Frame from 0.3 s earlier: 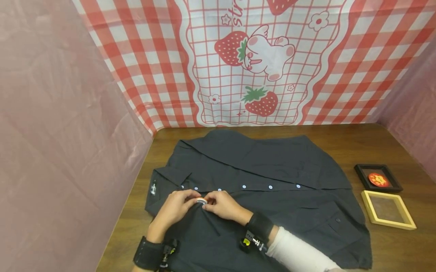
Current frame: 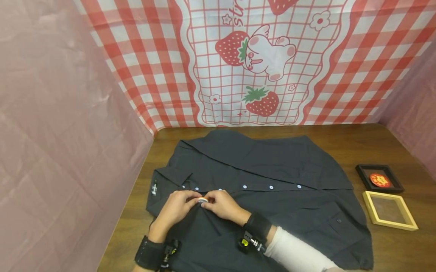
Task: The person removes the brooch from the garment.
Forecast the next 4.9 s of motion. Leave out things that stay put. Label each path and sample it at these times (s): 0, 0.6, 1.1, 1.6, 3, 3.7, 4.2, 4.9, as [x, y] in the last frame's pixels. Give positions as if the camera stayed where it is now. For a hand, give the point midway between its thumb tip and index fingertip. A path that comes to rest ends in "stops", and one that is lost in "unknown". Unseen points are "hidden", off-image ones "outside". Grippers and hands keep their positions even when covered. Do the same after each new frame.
right hand: [206, 204] [207, 205] [207, 206] [207, 206] [211, 205] [213, 202] [215, 201] [217, 198]

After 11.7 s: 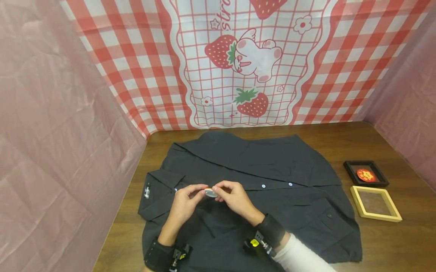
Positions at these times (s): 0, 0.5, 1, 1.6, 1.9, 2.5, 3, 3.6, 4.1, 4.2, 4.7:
round orange brooch with white back: [211, 193] [211, 192] [211, 191] [212, 192] [213, 193] [213, 194] [215, 194] [217, 193] [221, 190] [222, 190] [230, 186]
right hand: [216, 189] [217, 190] [216, 192] [216, 193] [217, 194] [217, 196] [217, 197] [219, 196] [223, 194] [224, 193] [231, 189]

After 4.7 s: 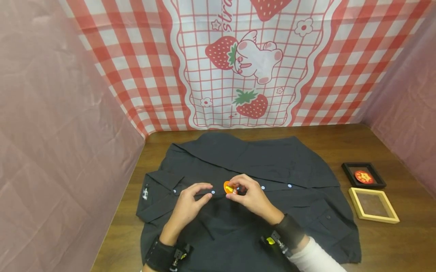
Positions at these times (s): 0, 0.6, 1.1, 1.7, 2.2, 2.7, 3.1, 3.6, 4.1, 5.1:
round orange brooch with white back: [230, 188] [239, 185] [247, 180] [258, 182] [267, 181] [276, 183] [285, 183] [294, 182] [305, 185] [338, 189]
right hand: [231, 191] [239, 186] [248, 182] [258, 183] [266, 182] [277, 184] [284, 183] [294, 183] [304, 185] [336, 186]

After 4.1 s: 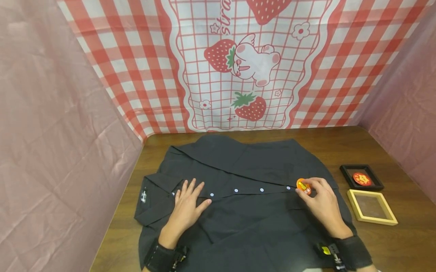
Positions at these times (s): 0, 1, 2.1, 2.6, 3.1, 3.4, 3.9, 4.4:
round orange brooch with white back: [304, 187] [336, 190] [351, 195] [356, 197] [358, 197] [359, 198] stops
right hand: [303, 186] [334, 187] [350, 193] [356, 194] [359, 200] [360, 200] [362, 201] [359, 199]

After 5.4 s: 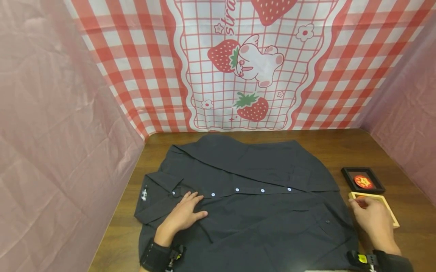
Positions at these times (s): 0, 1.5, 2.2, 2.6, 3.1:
right hand: [356, 199] [340, 194] [328, 190] [320, 187] [309, 182]

